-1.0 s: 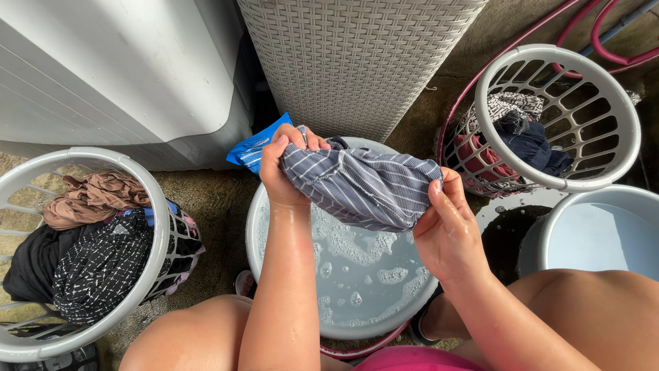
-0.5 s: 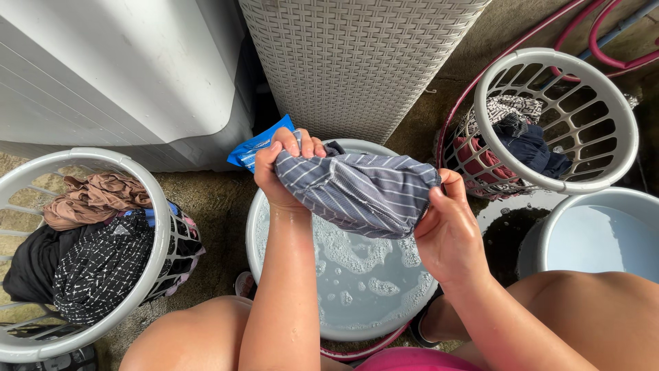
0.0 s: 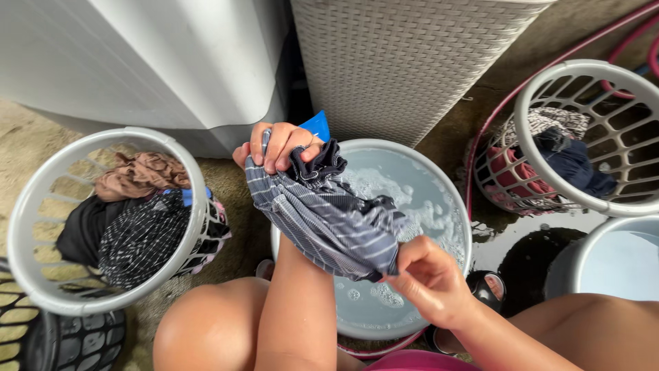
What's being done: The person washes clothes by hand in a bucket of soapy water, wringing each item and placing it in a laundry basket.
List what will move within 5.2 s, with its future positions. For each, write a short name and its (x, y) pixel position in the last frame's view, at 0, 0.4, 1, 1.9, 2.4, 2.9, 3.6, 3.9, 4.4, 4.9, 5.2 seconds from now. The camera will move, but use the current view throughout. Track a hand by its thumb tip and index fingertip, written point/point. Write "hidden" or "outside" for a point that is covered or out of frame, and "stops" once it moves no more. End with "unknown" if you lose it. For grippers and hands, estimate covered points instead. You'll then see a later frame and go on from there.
blue-grey striped underwear: (324, 216) (323, 223) (330, 220) (388, 177) (405, 180) (416, 192) (377, 219) (376, 216) (152, 146) (185, 199) (185, 199)
left hand: (245, 145)/(259, 167) (242, 149)/(252, 167) (262, 142)/(273, 161) (338, 112)/(361, 115) (347, 119)/(357, 133) (387, 140)/(401, 159) (378, 179)/(387, 187) (378, 168)/(385, 178) (56, 70)/(54, 86) (300, 186)/(284, 170) (320, 234)/(310, 223)
right hand: (397, 275)/(405, 268) (377, 301)/(386, 301) (367, 313)/(366, 316) (470, 185)/(452, 179) (492, 181)/(501, 131) (480, 100)/(466, 107) (426, 135)/(412, 139) (430, 134)/(416, 141) (481, 163)/(481, 164) (528, 156)/(528, 155) (542, 178)/(569, 159)

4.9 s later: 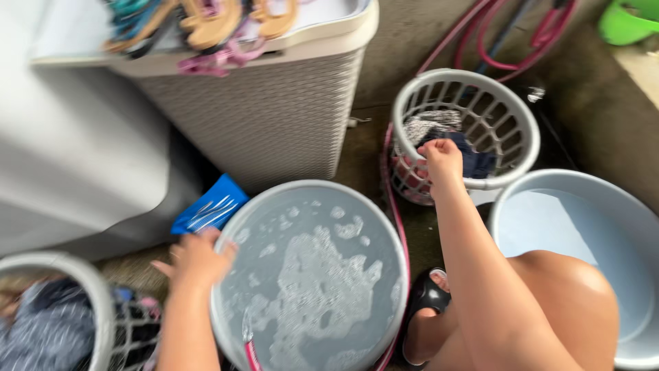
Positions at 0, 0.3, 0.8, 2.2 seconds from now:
bunch of navy and red clothes: (460, 158) (460, 158) (460, 158) (386, 207)
left hand: (233, 246)/(216, 236) (279, 282)/(267, 273) (275, 259)/(269, 250) (301, 231)/(300, 238)
right hand: (428, 149)/(428, 148) (455, 161)/(470, 138) (425, 183)/(445, 147) (361, 239)/(364, 219)

